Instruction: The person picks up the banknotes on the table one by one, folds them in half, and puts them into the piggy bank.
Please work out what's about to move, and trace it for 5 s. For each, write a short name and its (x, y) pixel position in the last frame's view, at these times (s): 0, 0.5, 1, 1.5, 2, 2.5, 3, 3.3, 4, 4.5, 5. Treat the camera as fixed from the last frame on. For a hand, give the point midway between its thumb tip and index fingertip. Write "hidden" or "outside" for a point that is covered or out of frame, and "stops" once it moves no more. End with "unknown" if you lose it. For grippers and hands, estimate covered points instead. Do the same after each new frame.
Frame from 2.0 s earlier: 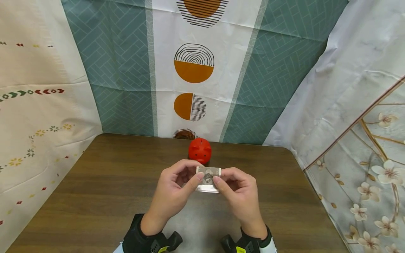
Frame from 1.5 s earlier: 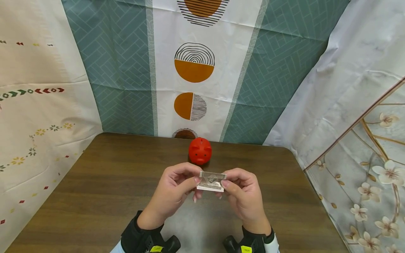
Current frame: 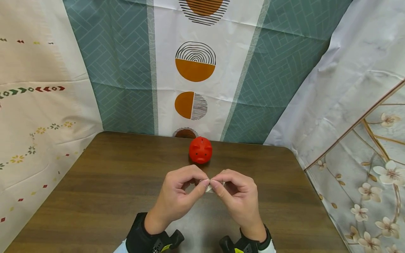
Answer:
paper banknote: (209, 186) (211, 187) (212, 185) (212, 176) (210, 172) (210, 180) (209, 181) (209, 181) (211, 180) (212, 178) (211, 182)
left hand: (207, 185) (207, 185) (205, 184) (210, 182) (204, 173) (205, 183) (206, 183) (205, 182) (203, 180) (215, 183) (206, 180)
right hand: (209, 184) (213, 184) (216, 183) (215, 175) (209, 178) (209, 183) (209, 185) (210, 184) (215, 180) (214, 172) (210, 181)

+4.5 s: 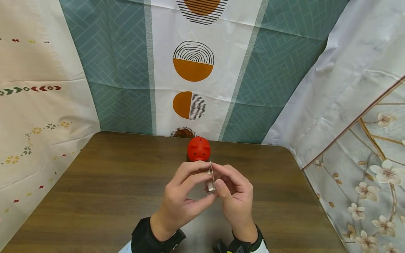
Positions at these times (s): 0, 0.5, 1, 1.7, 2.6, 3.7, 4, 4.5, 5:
paper banknote: (211, 179) (209, 183) (209, 189) (211, 184) (212, 184) (208, 184) (209, 183) stops
left hand: (214, 184) (204, 181) (205, 187) (203, 182) (199, 183) (205, 187) (205, 186) (199, 183) (203, 183)
right hand: (212, 172) (209, 182) (208, 189) (215, 182) (219, 184) (207, 187) (210, 187) (212, 186) (211, 182)

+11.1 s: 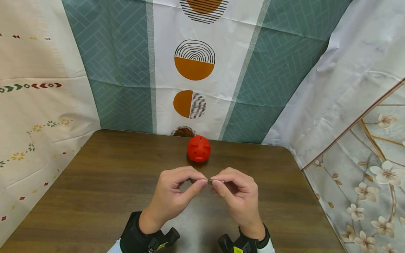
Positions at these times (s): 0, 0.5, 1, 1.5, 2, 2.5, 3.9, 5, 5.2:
paper banknote: (210, 181) (210, 181) (209, 181) (210, 180) (206, 176) (208, 180) (208, 176) (205, 139) (204, 138)
left hand: (206, 185) (204, 183) (205, 183) (204, 181) (199, 176) (205, 181) (201, 178) (193, 146) (195, 144)
right hand: (210, 184) (212, 182) (209, 184) (211, 182) (213, 181) (207, 183) (212, 178) (205, 140) (204, 139)

